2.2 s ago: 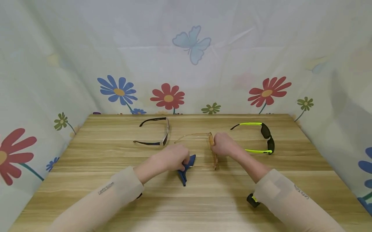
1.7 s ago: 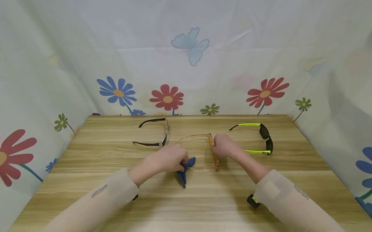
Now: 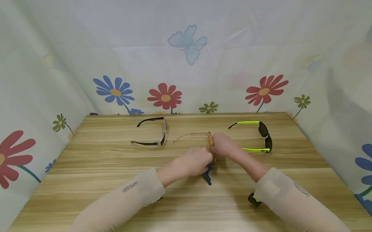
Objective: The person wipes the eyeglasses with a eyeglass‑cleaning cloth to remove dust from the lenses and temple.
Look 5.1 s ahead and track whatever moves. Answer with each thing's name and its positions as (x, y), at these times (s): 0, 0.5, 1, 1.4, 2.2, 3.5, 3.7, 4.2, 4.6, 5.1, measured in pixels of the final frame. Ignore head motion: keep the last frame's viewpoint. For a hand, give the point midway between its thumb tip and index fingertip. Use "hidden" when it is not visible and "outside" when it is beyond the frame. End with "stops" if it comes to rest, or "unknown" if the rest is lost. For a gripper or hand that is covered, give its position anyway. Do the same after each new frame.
blue cleaning cloth: (208, 173) (204, 171) (192, 164) (183, 158) (162, 135) (157, 148) (158, 148) (163, 148) (168, 154) (169, 156)
amber translucent glasses: (211, 146) (212, 147) (218, 143) (223, 141) (231, 138) (231, 138) (231, 138) (230, 134) stops
clear-framed sunglasses with black temples: (164, 131) (164, 131) (164, 131) (164, 131) (164, 131) (167, 131) (171, 133) (180, 138) (188, 147) (191, 155)
left hand: (209, 165) (204, 164) (193, 162) (185, 158) (165, 133) (161, 145) (163, 145) (168, 144) (175, 150) (177, 153)
right hand: (217, 147) (218, 146) (223, 140) (228, 137) (236, 137) (234, 135) (234, 133) (221, 133) (212, 138) (205, 144)

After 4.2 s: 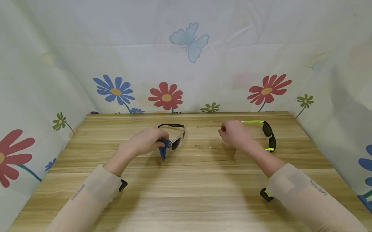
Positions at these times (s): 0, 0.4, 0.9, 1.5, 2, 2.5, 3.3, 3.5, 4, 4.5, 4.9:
blue cleaning cloth: (164, 148) (169, 154) (170, 156) (170, 156) (171, 153) (174, 136) (178, 130) (179, 129) (183, 129) (180, 125) (182, 128)
clear-framed sunglasses with black temples: (181, 138) (190, 147) (193, 156) (193, 156) (192, 156) (193, 149) (193, 137) stops
left hand: (170, 144) (176, 150) (178, 153) (179, 152) (179, 150) (177, 136) (182, 131) (186, 133) (190, 134) (185, 127) (189, 131)
right hand: (223, 133) (213, 138) (207, 144) (198, 154) (196, 157) (198, 151) (197, 140) stops

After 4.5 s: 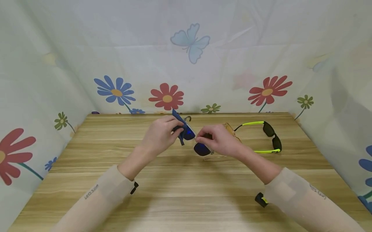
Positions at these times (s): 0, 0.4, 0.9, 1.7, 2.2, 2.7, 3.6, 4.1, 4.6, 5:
blue cleaning cloth: (181, 126) (183, 129) (186, 130) (183, 127) (189, 131) (187, 127) (183, 130) (192, 142) (195, 145) (196, 143)
clear-framed sunglasses with black temples: (196, 140) (194, 140) (194, 138) (194, 140) (195, 138) (195, 138) (196, 136) (195, 133) (196, 130) (198, 126)
left hand: (186, 128) (190, 132) (193, 133) (190, 129) (195, 135) (194, 130) (190, 131) (198, 142) (201, 147) (202, 147)
right hand: (199, 140) (198, 140) (198, 138) (198, 140) (199, 138) (199, 138) (200, 135) (199, 134) (200, 130) (202, 127)

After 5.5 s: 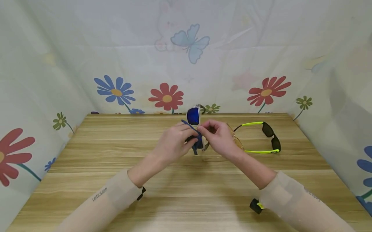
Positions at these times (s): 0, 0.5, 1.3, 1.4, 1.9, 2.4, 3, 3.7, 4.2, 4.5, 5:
blue cleaning cloth: (194, 137) (196, 138) (187, 148) (183, 147) (175, 127) (178, 127) (183, 133) (181, 128) (181, 126) (181, 127) (176, 130)
clear-framed sunglasses with black temples: (198, 128) (198, 127) (198, 129) (198, 129) (195, 138) (194, 144) (196, 144) (194, 137) stops
left hand: (201, 139) (202, 143) (193, 147) (190, 142) (179, 122) (180, 122) (184, 128) (181, 125) (180, 123) (180, 124) (178, 127)
right hand: (201, 129) (201, 128) (203, 129) (202, 130) (199, 140) (199, 147) (200, 146) (211, 134) (215, 128) (215, 131) (215, 131)

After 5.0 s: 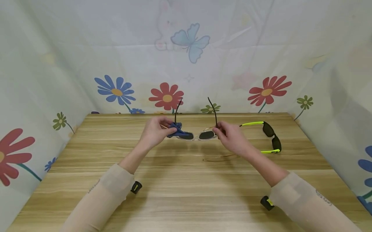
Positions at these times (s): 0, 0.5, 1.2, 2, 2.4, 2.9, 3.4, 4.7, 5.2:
blue cleaning cloth: (177, 130) (178, 138) (183, 148) (184, 151) (180, 151) (185, 150) (180, 149) (181, 149) (189, 143)
clear-framed sunglasses with black temples: (196, 136) (198, 137) (193, 143) (191, 143) (192, 141) (191, 141) (190, 140) (191, 141) (191, 143)
left hand: (178, 126) (181, 134) (188, 141) (187, 145) (183, 144) (190, 143) (184, 140) (185, 140) (193, 137)
right hand: (215, 131) (215, 132) (208, 139) stops

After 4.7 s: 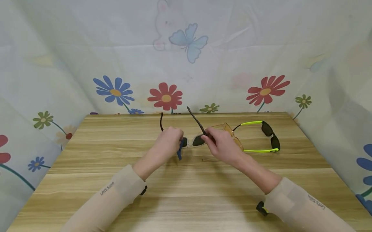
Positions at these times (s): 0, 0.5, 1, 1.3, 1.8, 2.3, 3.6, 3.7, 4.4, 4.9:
blue cleaning cloth: (180, 150) (188, 143) (196, 144) (194, 143) (194, 143) (192, 145) (191, 148) (190, 148) (184, 142) (173, 127)
clear-framed sunglasses with black temples: (190, 141) (191, 143) (190, 145) (189, 146) (187, 149) (186, 150) (186, 150) (186, 150) (191, 142) (194, 137)
left hand: (184, 140) (192, 137) (196, 141) (195, 143) (198, 145) (195, 148) (194, 149) (193, 149) (188, 140) (176, 121)
right hand: (205, 138) (205, 138) (204, 137) (204, 138) (202, 139) (201, 140) (202, 142) (202, 142) (208, 138) (212, 135)

